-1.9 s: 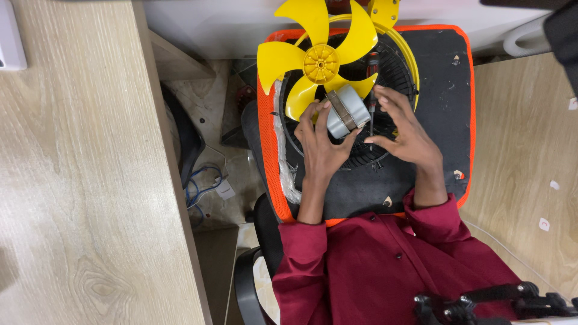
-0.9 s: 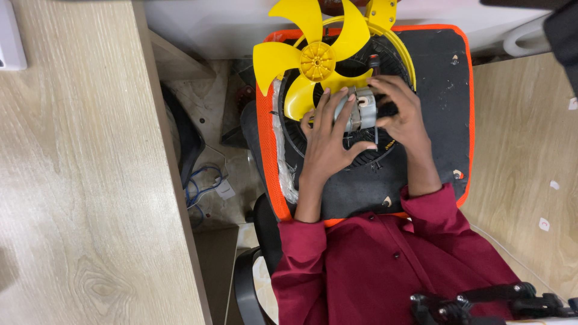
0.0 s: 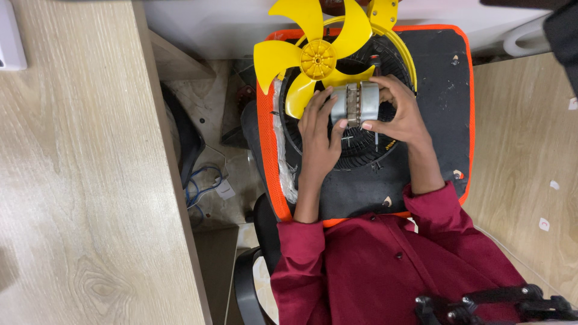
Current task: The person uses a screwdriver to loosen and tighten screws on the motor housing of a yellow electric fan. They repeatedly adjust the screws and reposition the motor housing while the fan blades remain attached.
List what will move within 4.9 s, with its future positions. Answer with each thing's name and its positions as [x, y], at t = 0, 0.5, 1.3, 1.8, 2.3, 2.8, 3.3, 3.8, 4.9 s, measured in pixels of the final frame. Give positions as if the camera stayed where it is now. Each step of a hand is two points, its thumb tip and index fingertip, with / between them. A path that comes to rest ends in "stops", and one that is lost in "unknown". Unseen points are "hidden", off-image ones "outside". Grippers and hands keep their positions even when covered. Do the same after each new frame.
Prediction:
silver fan motor: [355, 105] [352, 105] [350, 115] [346, 134] [346, 131] [337, 127] stops
thin metal screw: hidden hidden hidden hidden hidden [364, 122] [365, 124] [377, 107] [376, 116]
left hand: [345, 119]/[335, 96] [366, 140]/[339, 90] [361, 129]/[341, 95] [351, 144]/[344, 122] [349, 135]/[340, 112] [343, 131]/[322, 112] [345, 130]/[318, 115] [360, 123]/[366, 105] [371, 122]/[370, 113]
right hand: [362, 125]/[369, 78] [362, 135]/[369, 74] [365, 134]/[366, 94] [366, 149]/[359, 114] [387, 96]/[389, 89] [367, 122]/[370, 114] [367, 127]/[369, 120] [380, 108]/[379, 102] [380, 117]/[382, 109]

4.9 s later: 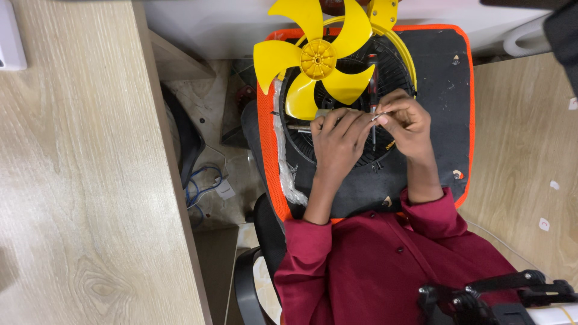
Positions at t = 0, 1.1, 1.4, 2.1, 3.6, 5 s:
thin metal screw: [377, 116] [375, 121] [375, 121] [374, 121] [392, 111] [351, 129]
left hand: [372, 122]/[371, 114] [374, 125]/[370, 118] [374, 127]/[370, 119] [372, 128]/[369, 120] [372, 130]/[370, 121] [329, 121]/[327, 114]
right hand: [381, 117]/[383, 109] [378, 120]/[378, 113] [377, 115]/[372, 112] [376, 120]/[372, 114] [392, 113]/[394, 104] [361, 129]/[360, 126]

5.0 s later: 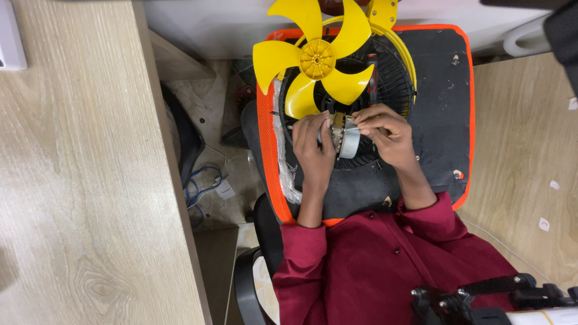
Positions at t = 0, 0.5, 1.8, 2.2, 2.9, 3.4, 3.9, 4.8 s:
silver fan motor: [340, 136] [340, 136] [339, 138] [340, 136] [355, 127] [361, 119] stops
left hand: [328, 121]/[327, 114] [328, 120]/[328, 113] [327, 124]/[327, 118] [327, 122]/[326, 116] [347, 124]/[345, 112] [353, 123]/[354, 113] [351, 122]/[349, 111] [368, 126]/[355, 105]
right hand: [360, 129]/[359, 126] [358, 133]/[357, 127] [347, 136]/[340, 120] [348, 149]/[350, 127] [349, 150]/[366, 104] [354, 140]/[372, 98] [351, 143]/[370, 104] [359, 135]/[374, 101]

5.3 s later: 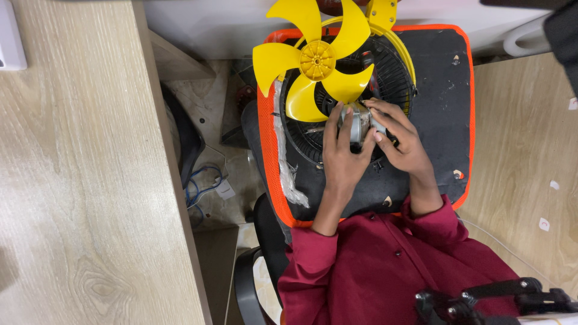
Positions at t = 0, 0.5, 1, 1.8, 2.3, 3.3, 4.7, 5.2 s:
left hand: [374, 132]/[350, 109] [376, 136]/[366, 110] [388, 130]/[377, 107] [381, 131]/[381, 108] [380, 137]/[380, 110] [361, 131]/[352, 119] [367, 135]/[358, 115] [368, 135]/[358, 114]
right hand: [373, 133]/[369, 111] [374, 153]/[381, 120] [427, 125]/[388, 125] [384, 107]/[376, 101] [384, 118]/[381, 107] [370, 118]/[371, 112] [372, 118]/[378, 108] [373, 117]/[377, 112]

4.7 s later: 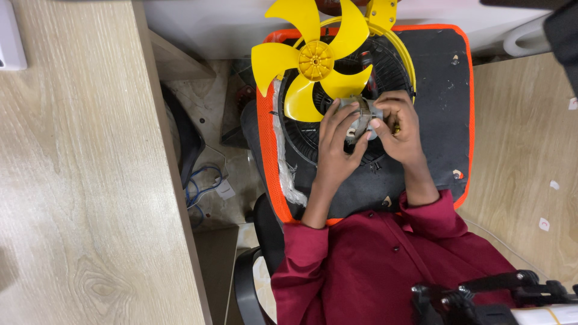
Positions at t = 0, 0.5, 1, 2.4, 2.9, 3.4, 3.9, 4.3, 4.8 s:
silver fan motor: [361, 119] [360, 119] [358, 119] [356, 119] [346, 114] [351, 112] [350, 111] [348, 111] [339, 110]
red and black screwdriver: [371, 81] [371, 81] [371, 81] [402, 86] [414, 70] [403, 50] [411, 59] [410, 60] [398, 62]
left hand: [368, 135]/[358, 114] [368, 134]/[358, 114] [361, 133]/[355, 111] [364, 143]/[353, 109] [362, 132]/[329, 110] [371, 134]/[353, 122] [362, 137]/[361, 124] [359, 136]/[357, 122] [333, 131]/[328, 116]
right hand: [372, 118]/[378, 108] [373, 116]/[377, 112] [383, 107]/[372, 101] [398, 83]/[423, 54] [421, 65]/[467, 29] [418, 36]/[441, 11] [425, 44]/[452, 13] [425, 47]/[449, 20] [419, 52]/[446, 25]

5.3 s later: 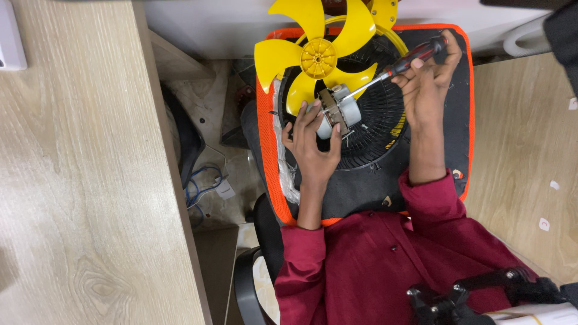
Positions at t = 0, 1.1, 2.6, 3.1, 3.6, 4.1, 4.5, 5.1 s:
red and black screwdriver: [394, 70] [400, 93] [404, 87] [409, 83] [408, 85] [410, 85] stops
left hand: [337, 127]/[323, 116] [336, 127]/[326, 125] [326, 120]/[325, 113] [336, 112]/[334, 105] stops
right hand: [417, 60]/[447, 32] [423, 83]/[458, 61] [434, 83]/[468, 63] [439, 81]/[471, 60] [439, 77]/[469, 56] [437, 78]/[470, 56] [442, 77]/[475, 59] [440, 80]/[477, 61]

